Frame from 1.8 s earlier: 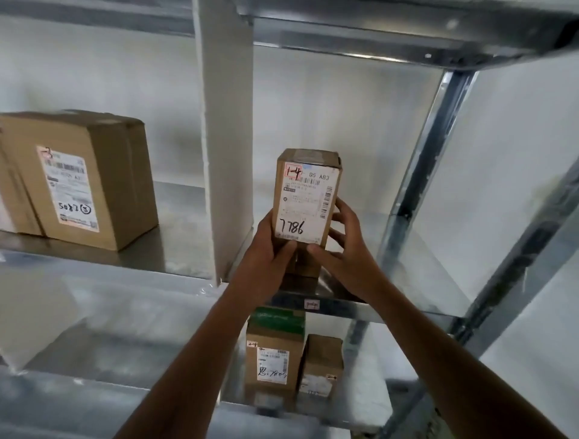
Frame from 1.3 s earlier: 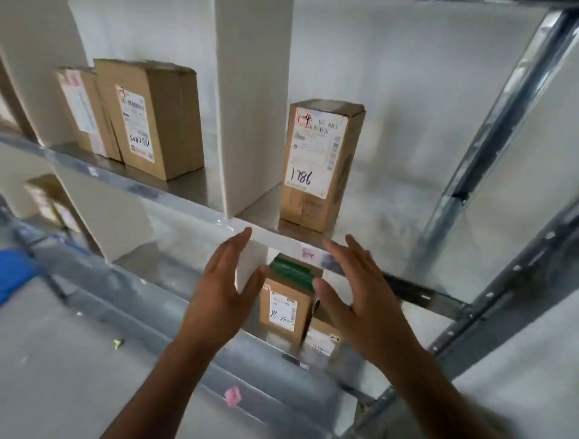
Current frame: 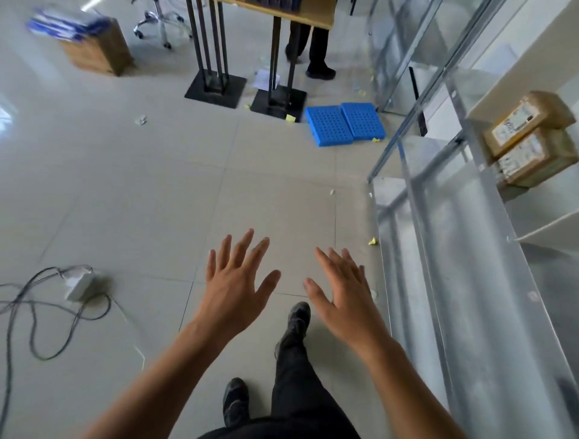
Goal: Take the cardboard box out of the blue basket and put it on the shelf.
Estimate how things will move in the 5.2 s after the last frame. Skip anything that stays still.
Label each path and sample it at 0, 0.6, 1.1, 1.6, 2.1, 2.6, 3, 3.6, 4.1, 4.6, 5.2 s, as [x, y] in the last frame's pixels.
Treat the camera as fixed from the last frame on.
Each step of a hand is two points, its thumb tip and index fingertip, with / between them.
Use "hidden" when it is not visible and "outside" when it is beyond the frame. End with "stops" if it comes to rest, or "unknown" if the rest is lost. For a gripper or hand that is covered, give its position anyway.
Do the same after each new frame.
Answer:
left hand: [277, 271]/[265, 235] [296, 119]/[279, 102] [273, 48]/[264, 41] [269, 4]/[263, 1] outside outside outside outside outside outside outside
right hand: [309, 279]/[317, 246] [329, 117]/[325, 109] [294, 54]/[297, 49] [291, 14]/[297, 19] outside outside outside outside outside outside outside

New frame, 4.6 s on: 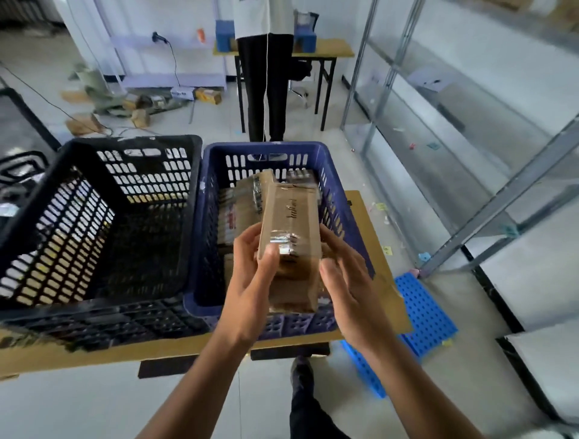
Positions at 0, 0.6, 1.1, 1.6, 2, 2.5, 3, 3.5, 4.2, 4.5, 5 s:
flat cardboard box with 1-4 sticker: [291, 244] [264, 302] [254, 315] [294, 332] [360, 403] outside hidden hidden hidden hidden hidden
left hand: [274, 245]/[269, 224] [276, 344]/[239, 286] [229, 349]/[202, 308] [260, 381]/[243, 330] [285, 422]/[281, 386] outside unknown
right hand: [326, 255]/[321, 223] [293, 333]/[284, 296] [274, 348]/[299, 284] [326, 355]/[334, 306] outside/[406, 396] outside unknown

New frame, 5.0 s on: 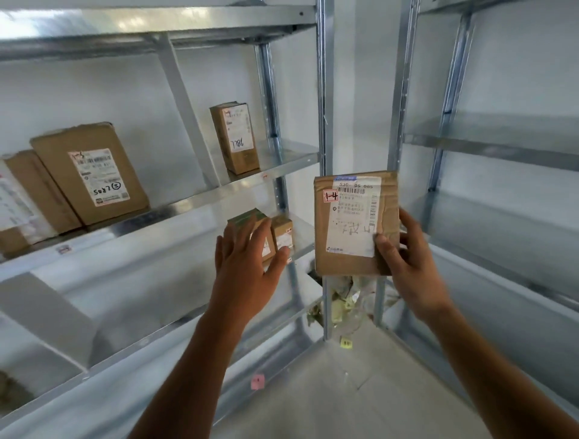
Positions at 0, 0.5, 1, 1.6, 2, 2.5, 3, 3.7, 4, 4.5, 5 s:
flat cardboard box with 1-4 sticker: [356, 224] [309, 163] [287, 131] [261, 143] [259, 142] [260, 142] [260, 142] hidden hidden hidden hidden
left hand: [281, 248]/[267, 220] [274, 176]/[252, 161] [255, 144]/[230, 139] [256, 146]/[226, 143] [252, 150]/[226, 147] [265, 169]/[243, 165] [295, 324]/[266, 329] outside outside unknown
right hand: [380, 238]/[391, 208] [324, 163]/[329, 143] [300, 130]/[305, 112] [281, 144]/[283, 119] [281, 145]/[282, 120] [306, 171]/[301, 161] [307, 307]/[291, 294] outside outside unknown

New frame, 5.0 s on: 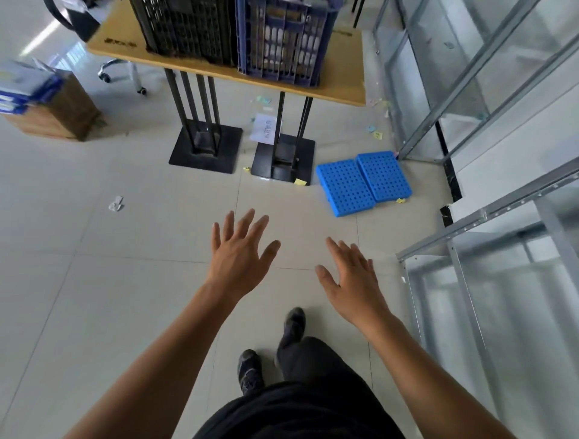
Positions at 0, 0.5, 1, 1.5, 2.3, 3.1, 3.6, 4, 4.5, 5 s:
cardboard box marked 040189: hidden outside outside outside outside outside outside [375, 60] [496, 145] outside
left hand: [275, 240]/[264, 214] [274, 90]/[263, 74] [266, 2]/outside outside outside outside outside [330, 51]/[336, 46] [447, 117]/[453, 112] outside
right hand: [321, 265]/[331, 236] [319, 113]/[326, 101] [297, 18]/[307, 7] outside outside outside outside [381, 79]/[407, 84] [494, 173]/[524, 183] outside

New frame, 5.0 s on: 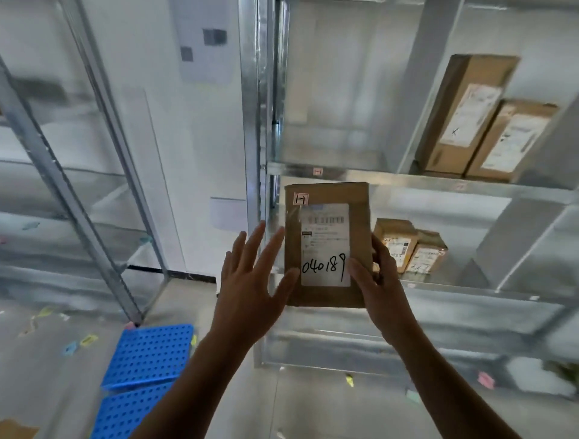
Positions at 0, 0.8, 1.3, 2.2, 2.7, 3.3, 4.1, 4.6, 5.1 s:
cardboard box marked 040189: [327, 244] [315, 131] [310, 125] [293, 120] [300, 121] stops
left hand: [295, 271]/[279, 226] [306, 153]/[283, 120] [310, 144]/[284, 113] [297, 154]/[282, 129] [272, 239]/[252, 219] outside outside outside outside
right hand: [351, 260]/[362, 231] [323, 134]/[345, 112] [317, 135]/[341, 105] [305, 143]/[319, 111] [301, 236]/[300, 214] outside outside outside outside

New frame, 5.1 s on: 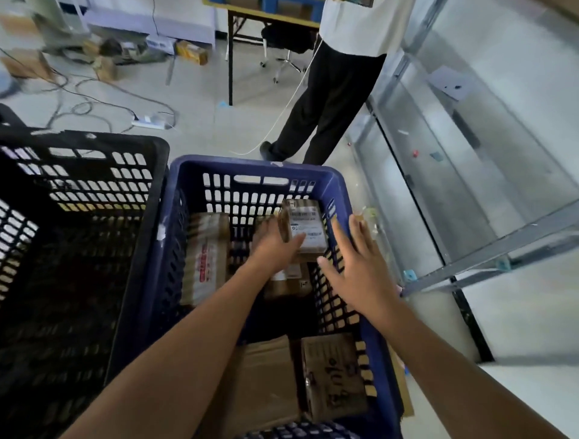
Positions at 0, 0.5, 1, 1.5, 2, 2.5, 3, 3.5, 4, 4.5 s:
small cardboard box with barcode label: [304, 228] [307, 228] [297, 243] [316, 388] outside hidden hidden hidden hidden hidden
left hand: [304, 233]/[276, 218] [308, 229]/[292, 220] [292, 248]/[274, 215] [268, 435]/[277, 336] outside unknown
right hand: [323, 256]/[339, 218] [323, 254]/[340, 217] [334, 257]/[352, 227] outside/[360, 397] outside unknown

